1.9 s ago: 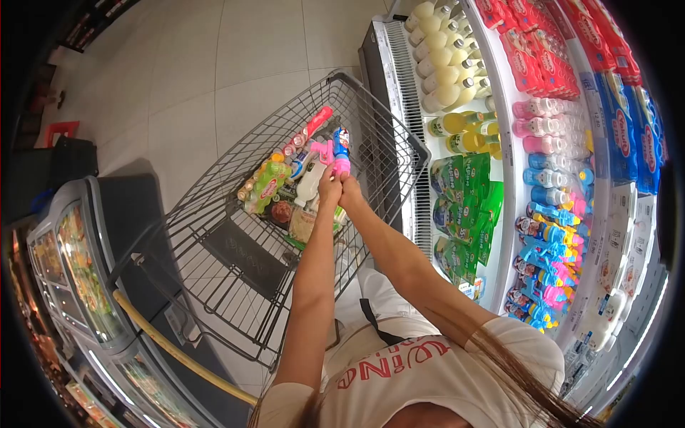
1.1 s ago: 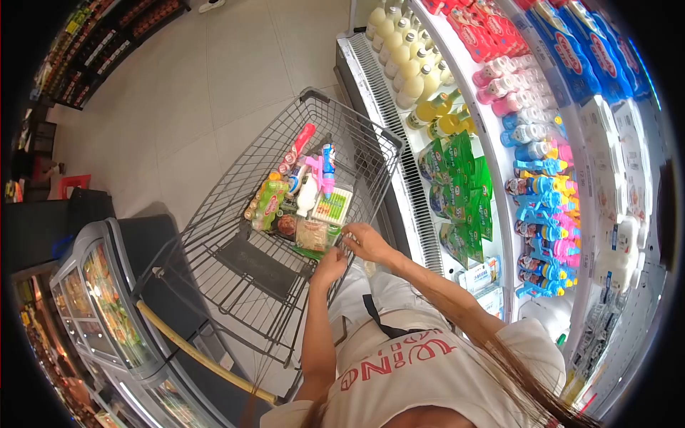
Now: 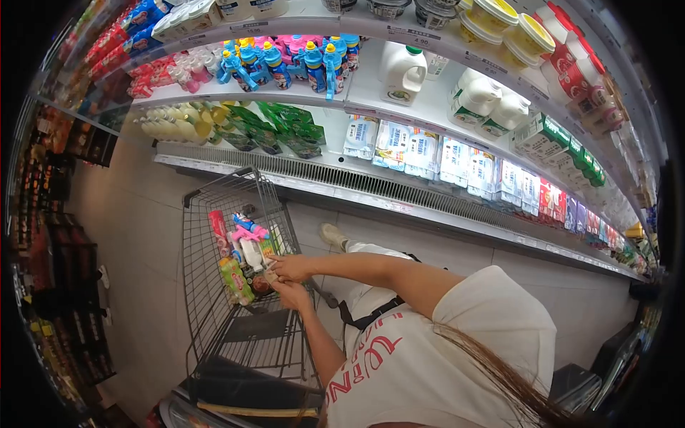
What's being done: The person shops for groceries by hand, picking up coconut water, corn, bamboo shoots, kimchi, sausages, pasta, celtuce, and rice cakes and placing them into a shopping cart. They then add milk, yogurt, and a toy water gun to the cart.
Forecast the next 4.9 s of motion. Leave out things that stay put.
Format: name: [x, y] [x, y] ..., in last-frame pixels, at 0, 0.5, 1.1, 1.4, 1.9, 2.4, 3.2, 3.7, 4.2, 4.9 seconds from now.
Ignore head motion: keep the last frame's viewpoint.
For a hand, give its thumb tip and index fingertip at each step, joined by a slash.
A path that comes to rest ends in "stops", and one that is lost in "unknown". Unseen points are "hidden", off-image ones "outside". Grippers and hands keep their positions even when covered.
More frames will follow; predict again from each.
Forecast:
gray wire shopping cart: [248, 287] [282, 309] [312, 311] [327, 318] [329, 299] stops
white milk jug with green cap: [404, 73] [404, 73] [404, 73] [404, 73] [404, 73] [404, 73] [390, 85] [416, 147] [400, 228] [289, 229]
left hand: [284, 277]/[281, 281] [337, 302]/[332, 306] [372, 304]/[368, 309] [387, 301]/[384, 307] [386, 302]/[383, 306] [379, 298]/[371, 302] [385, 94]/[372, 91] [385, 179]/[377, 167] [396, 270]/[387, 254] [301, 234]/[291, 236]
right hand: [280, 285]/[278, 277] [332, 307]/[330, 302] [371, 308]/[364, 304] [389, 308]/[382, 304] [389, 304]/[380, 301] [390, 289]/[379, 288] [394, 93]/[394, 85] [446, 130]/[430, 139] [415, 217]/[409, 219] [296, 235]/[289, 226]

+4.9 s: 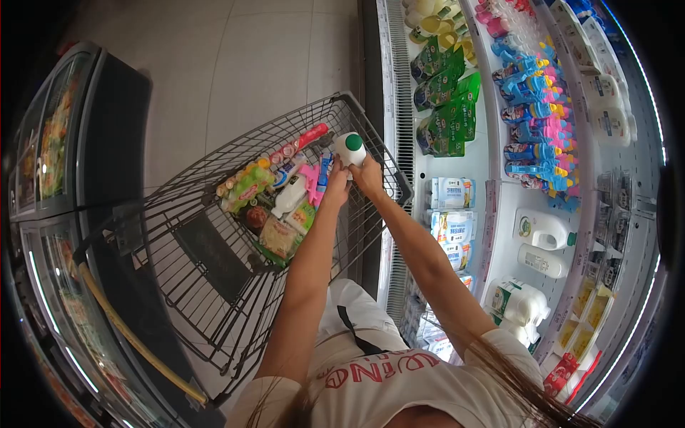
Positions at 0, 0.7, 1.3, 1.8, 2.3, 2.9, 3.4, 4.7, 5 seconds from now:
white milk jug with green cap: [349, 151] [330, 141] [330, 146] stops
white milk jug with white cap and green label: [518, 332] [518, 332] [518, 332] [518, 332] [509, 340] [482, 365] [445, 309] [338, 184] [338, 184]
left hand: [349, 168]/[338, 154] [335, 156]/[322, 137] [340, 179]/[325, 161] [468, 346]/[472, 333] [493, 352]/[498, 332] [446, 362]/[453, 351] [386, 336]/[393, 312] [329, 204]/[333, 196] [390, 266]/[391, 256]
right hand: [352, 164]/[359, 153] [328, 156]/[340, 150] [348, 213]/[357, 197] [469, 355]/[476, 351] [510, 351]/[516, 346] [508, 380]/[500, 369] [500, 310]/[477, 298] [339, 217]/[351, 208] [388, 324]/[388, 313]

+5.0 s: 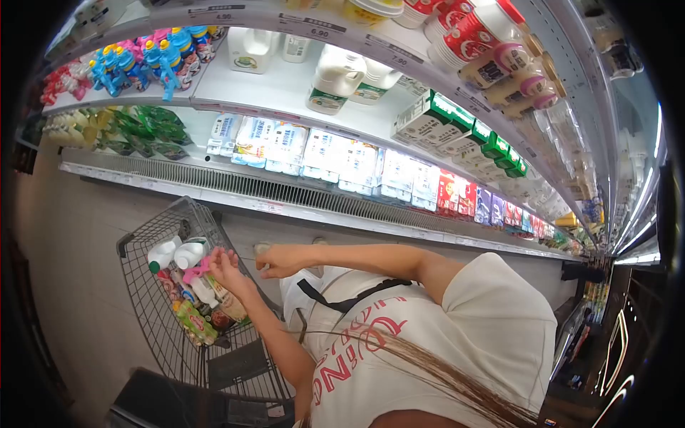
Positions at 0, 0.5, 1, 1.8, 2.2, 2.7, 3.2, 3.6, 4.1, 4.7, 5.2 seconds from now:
gray wire shopping cart: [209, 316] [209, 316] [209, 316] [209, 316] [209, 316] [209, 316] [209, 316] [209, 316] [209, 316] [215, 332] [228, 338]
green and white milk carton: [423, 116] [423, 116] [416, 131] [322, 211] [287, 227] [195, 229] [199, 226] [206, 233] [197, 231] [191, 226] [191, 226]
left hand: [222, 253]/[218, 247] [410, 149]/[400, 139] [407, 153]/[394, 146] [329, 270]/[338, 250] [285, 300]/[290, 278] [187, 268]/[188, 255] [220, 263]/[215, 260] [232, 274]/[221, 268] [230, 279]/[217, 273] [243, 299]/[245, 303] [267, 309]/[268, 311]
right hand: [264, 278]/[261, 270] [440, 122]/[459, 111] [433, 149]/[447, 130] [357, 181]/[346, 161] [284, 229]/[265, 195] [172, 269]/[143, 257] [166, 243]/[160, 248] [171, 251]/[165, 259] [175, 243]/[156, 250] [248, 300]/[241, 299] [270, 304]/[263, 306]

